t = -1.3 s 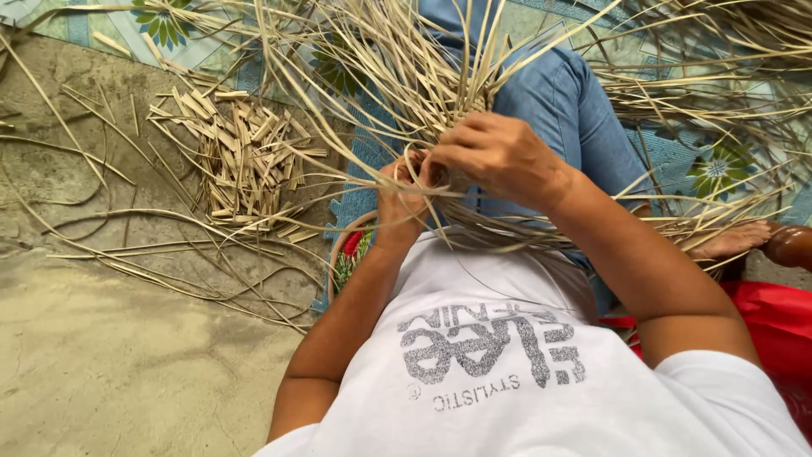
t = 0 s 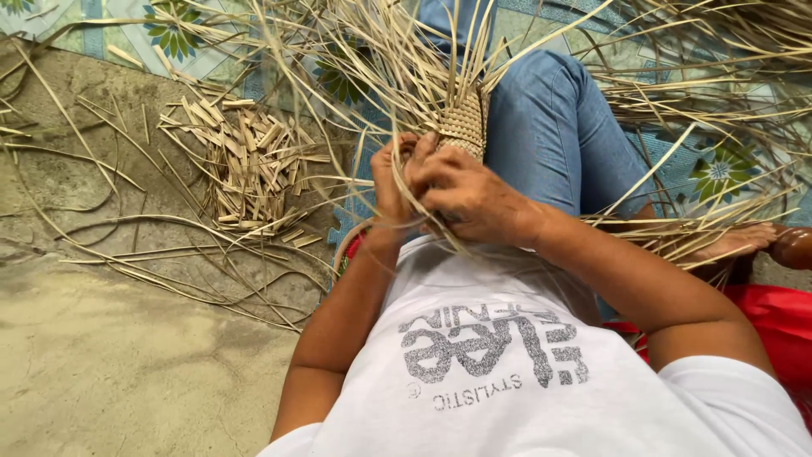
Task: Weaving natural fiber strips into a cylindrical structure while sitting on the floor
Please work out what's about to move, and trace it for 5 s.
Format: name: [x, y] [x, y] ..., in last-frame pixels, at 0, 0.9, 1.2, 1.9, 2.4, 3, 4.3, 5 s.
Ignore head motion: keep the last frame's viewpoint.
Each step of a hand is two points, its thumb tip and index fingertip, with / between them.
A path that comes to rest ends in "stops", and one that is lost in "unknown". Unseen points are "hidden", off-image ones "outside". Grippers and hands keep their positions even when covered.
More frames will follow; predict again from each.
left hand: [431, 138]/[427, 143] [411, 151]/[417, 164] [426, 138]/[422, 133] [410, 131]/[401, 128] [414, 170]/[402, 152] [413, 164]/[412, 163] [425, 165]/[426, 154] [432, 163]/[434, 155]
right hand: [418, 229]/[423, 207] [594, 98]/[585, 84] [446, 126]/[429, 121] [270, 323]/[260, 321] [512, 162]/[514, 109] [411, 156]/[412, 156] [434, 166]/[424, 162] [428, 147]/[418, 141]

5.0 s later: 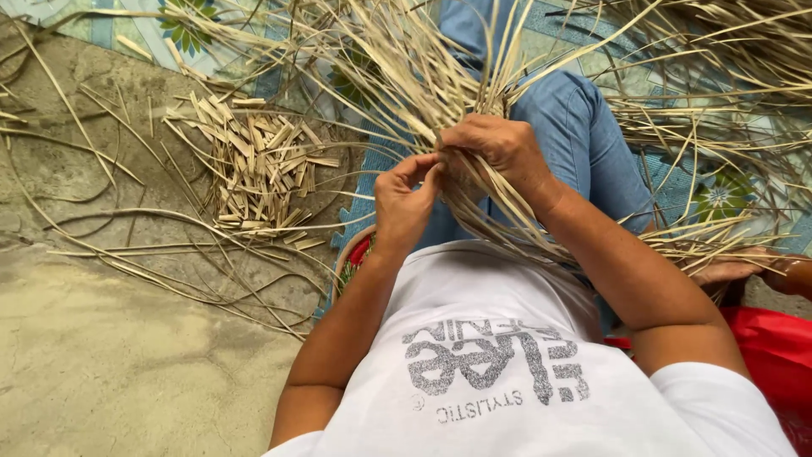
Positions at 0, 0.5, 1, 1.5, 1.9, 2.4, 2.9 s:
left hand: [446, 169]/[448, 162] [438, 167]/[442, 167] [429, 161]/[432, 159] [437, 170]/[440, 165] [440, 158]/[445, 164] [436, 158]/[435, 150] [451, 158]/[451, 160]
right hand: [444, 154]/[435, 148] [413, 155]/[412, 151] [437, 179]/[433, 175] [427, 137]/[412, 130] [456, 173]/[450, 172] [446, 147]/[441, 139] [435, 121]/[425, 119]

